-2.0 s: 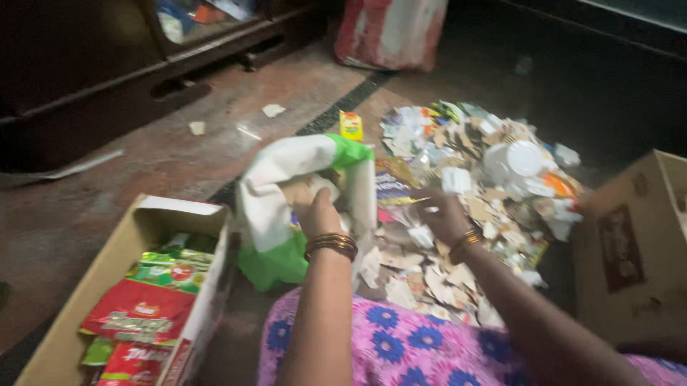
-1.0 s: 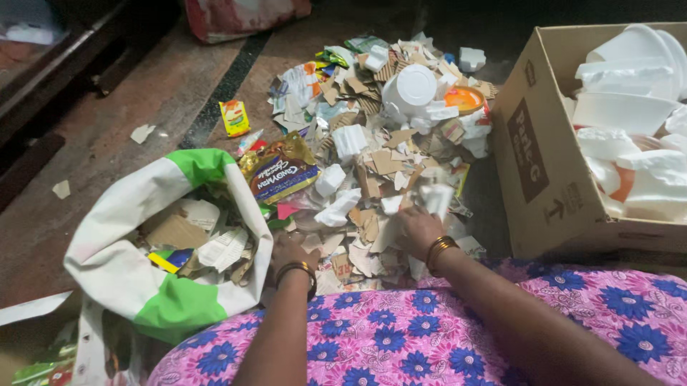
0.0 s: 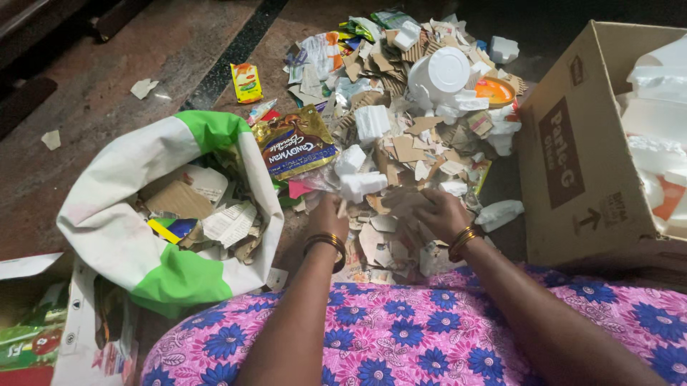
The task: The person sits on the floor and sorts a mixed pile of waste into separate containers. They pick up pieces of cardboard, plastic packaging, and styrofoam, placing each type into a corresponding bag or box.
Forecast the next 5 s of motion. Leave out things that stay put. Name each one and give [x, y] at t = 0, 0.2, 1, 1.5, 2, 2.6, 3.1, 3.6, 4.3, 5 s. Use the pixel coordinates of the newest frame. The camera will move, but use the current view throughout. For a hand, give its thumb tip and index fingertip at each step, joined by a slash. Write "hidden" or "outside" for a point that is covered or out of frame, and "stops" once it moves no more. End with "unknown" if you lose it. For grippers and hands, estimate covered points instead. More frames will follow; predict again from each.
handful of paper and cardboard scraps: [381, 241] [386, 238] [245, 183] [191, 199] [189, 213] stops
gold and purple Candyman packet: [293, 144] [293, 144] [293, 144] [293, 144] [293, 144] [295, 140] [294, 147] [290, 142] [272, 151] [12, 374]
white styrofoam wedge: [363, 186] [369, 185] [355, 222] stops
left hand: [345, 214]/[339, 200] [350, 198]/[347, 188] [195, 181]/[193, 177] [135, 193]/[94, 201] [226, 171]/[185, 203] [334, 178]/[318, 171] [317, 185]/[304, 182] [313, 173]/[292, 180] [216, 195]/[191, 194] outside
right hand: [414, 211]/[420, 197] [414, 212]/[419, 195] [257, 188]/[264, 165] [192, 190]/[185, 177] [360, 171]/[351, 169] [311, 165]/[301, 135] [325, 167]/[319, 147] [313, 158]/[305, 150] [338, 152]/[306, 134] outside

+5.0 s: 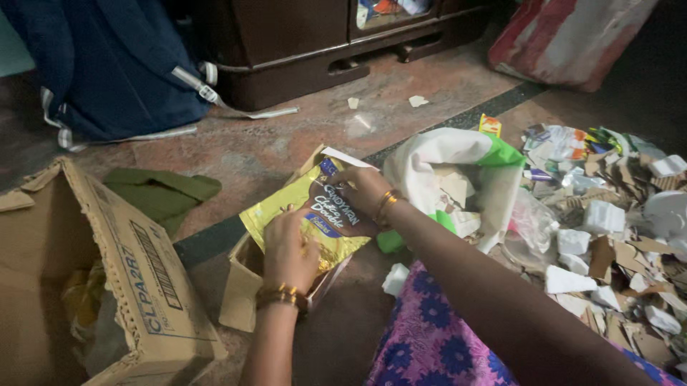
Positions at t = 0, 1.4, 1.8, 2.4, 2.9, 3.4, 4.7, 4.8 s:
gold and purple Candyman packet: [313, 214] [284, 219] stops
crumpled clear plastic bag: [530, 225] [530, 225] [513, 210] [503, 207] [516, 206] [454, 187] [296, 230] [289, 221]
left hand: [312, 239]/[308, 209] [504, 197]/[504, 180] [517, 239]/[507, 227] [526, 237]/[505, 215] [538, 213]/[509, 206] [458, 195]/[463, 179] [353, 227]/[338, 207] [404, 213]/[395, 189]
right hand: [342, 194]/[328, 180] [490, 203]/[482, 192] [575, 236]/[567, 230] [526, 234]/[529, 229] [571, 231]/[549, 217] [495, 201]/[492, 169] [375, 219]/[369, 213] [407, 211]/[403, 204]

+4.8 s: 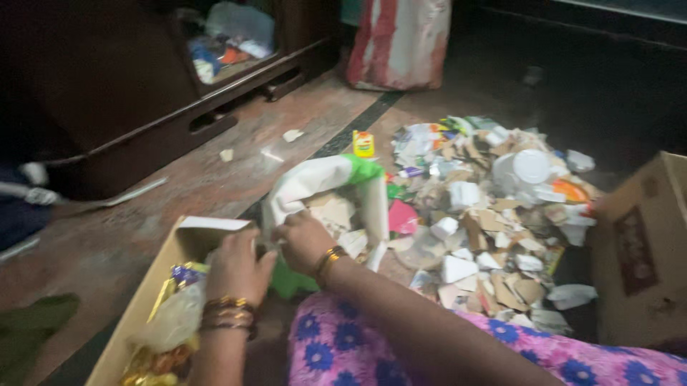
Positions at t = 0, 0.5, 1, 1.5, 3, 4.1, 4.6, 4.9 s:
red and white wrapper: [378, 160] [378, 160] [367, 158] [390, 192] [400, 219] [407, 240] [411, 234] [397, 228]
small green wrapper: [395, 191] [395, 191] hidden hidden [432, 240] [433, 250] [473, 239] [480, 256]
left hand: [272, 255]/[254, 232] [402, 219]/[394, 206] [396, 209]/[365, 191] [392, 224]/[367, 205] [409, 238]/[405, 228] [406, 229]/[399, 225] [399, 230]/[393, 211] [391, 233]/[392, 222]
right hand: [282, 247]/[276, 242] [432, 203]/[420, 198] [369, 178]/[363, 166] [398, 224]/[392, 215] [452, 252]/[448, 243] [443, 259]/[433, 241] [479, 257]/[485, 254] [486, 258]/[493, 253]

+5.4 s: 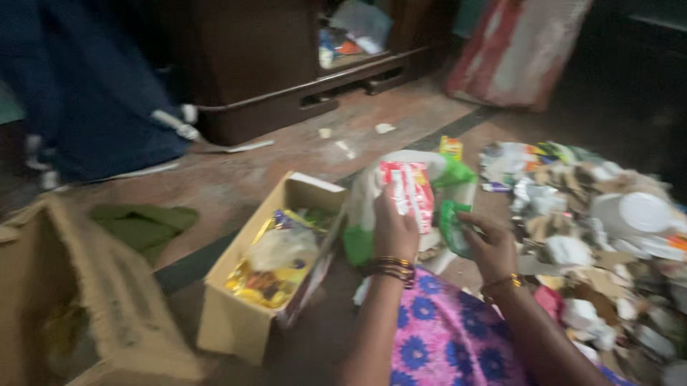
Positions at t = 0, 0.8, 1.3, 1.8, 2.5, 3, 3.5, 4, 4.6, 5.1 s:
red and white wrapper: [408, 193] [292, 238] stops
small green wrapper: [455, 226] [319, 224] stops
pink plastic piece: [547, 300] [547, 300] [547, 300] [547, 288] [524, 258] [541, 257] [514, 252] [508, 255] [518, 259] [514, 272]
small gold and silver foil wrapper: hidden hidden hidden hidden [528, 278] [529, 281] [529, 284] [534, 264] [533, 266] [523, 265]
left hand: [404, 216]/[391, 183] [424, 223]/[416, 194] [512, 276]/[514, 261] [526, 305]/[516, 287] [509, 264]/[510, 257] [542, 259]/[537, 249] [515, 247]/[511, 232] [505, 247]/[511, 242] [535, 252]/[526, 247] [529, 256]/[525, 245]
right hand: [465, 231]/[461, 215] [524, 245]/[520, 230] [581, 281]/[580, 272] [563, 282]/[562, 273] [544, 276]/[547, 257] [546, 275]/[542, 268] [553, 279]/[551, 272] [552, 269]/[553, 264] [555, 257]/[549, 252] [538, 260]/[537, 252]

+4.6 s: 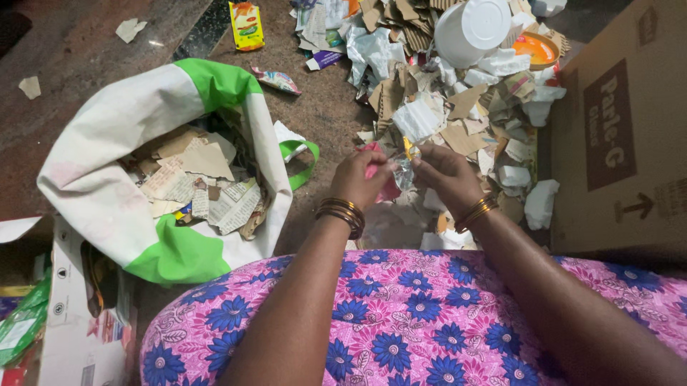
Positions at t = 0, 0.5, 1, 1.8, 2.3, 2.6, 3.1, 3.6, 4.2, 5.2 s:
pink plastic piece: [381, 177] [383, 193] [379, 175] [377, 169] [368, 129] [167, 172] [60, 279] stops
small gold and silver foil wrapper: [405, 166] [395, 170] [400, 167] [394, 169] [386, 142] [200, 167] [31, 275] stops
red and silver foil wrapper: [372, 55] [372, 55] [372, 55] [372, 55] [372, 55] [372, 55] [372, 55] [372, 55] [372, 55] [385, 42]
left hand: [393, 166]/[383, 161] [388, 173]/[380, 160] [372, 168]/[376, 153] [382, 166]/[381, 153] [354, 154]/[347, 121] [121, 255]/[51, 229] outside [390, 167]/[380, 145] [339, 140]/[315, 132] [305, 138]/[291, 125]
right hand: [416, 162]/[410, 154] [399, 175]/[397, 162] [410, 172]/[411, 166] [410, 168]/[412, 155] [376, 170]/[373, 158] [174, 223]/[179, 214] [22, 287]/[40, 252] [381, 156]/[374, 144] [289, 46]/[286, 36] [364, 79]/[361, 69]

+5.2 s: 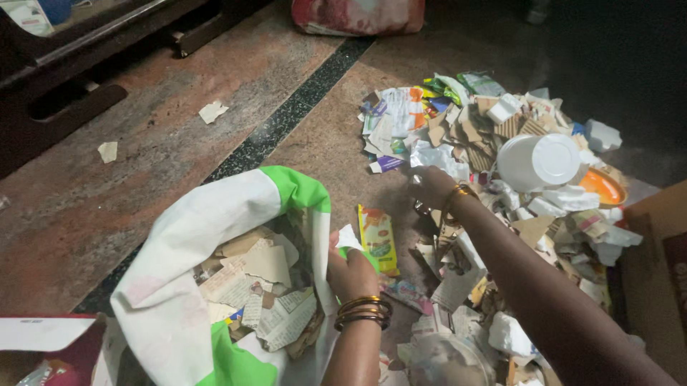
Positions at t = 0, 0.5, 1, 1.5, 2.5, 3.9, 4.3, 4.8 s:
small pink and blue wrapper: [408, 295] [408, 295] [408, 295] [415, 284] [412, 250] outside outside hidden
red and silver foil wrapper: [438, 161] [416, 185] [410, 246] [490, 290] [479, 286] outside outside hidden
left hand: [349, 250]/[334, 232] [345, 250]/[331, 233] [352, 247]/[352, 230] [407, 296]/[406, 266] [413, 275]/[395, 252] outside [417, 382]/[390, 332] [419, 380]/[401, 331]
right hand: [408, 186]/[406, 175] [394, 226]/[396, 204] [418, 265]/[415, 260] [517, 316]/[503, 301] [491, 298]/[487, 296] outside [566, 339]/[549, 318] [494, 352]/[485, 332]

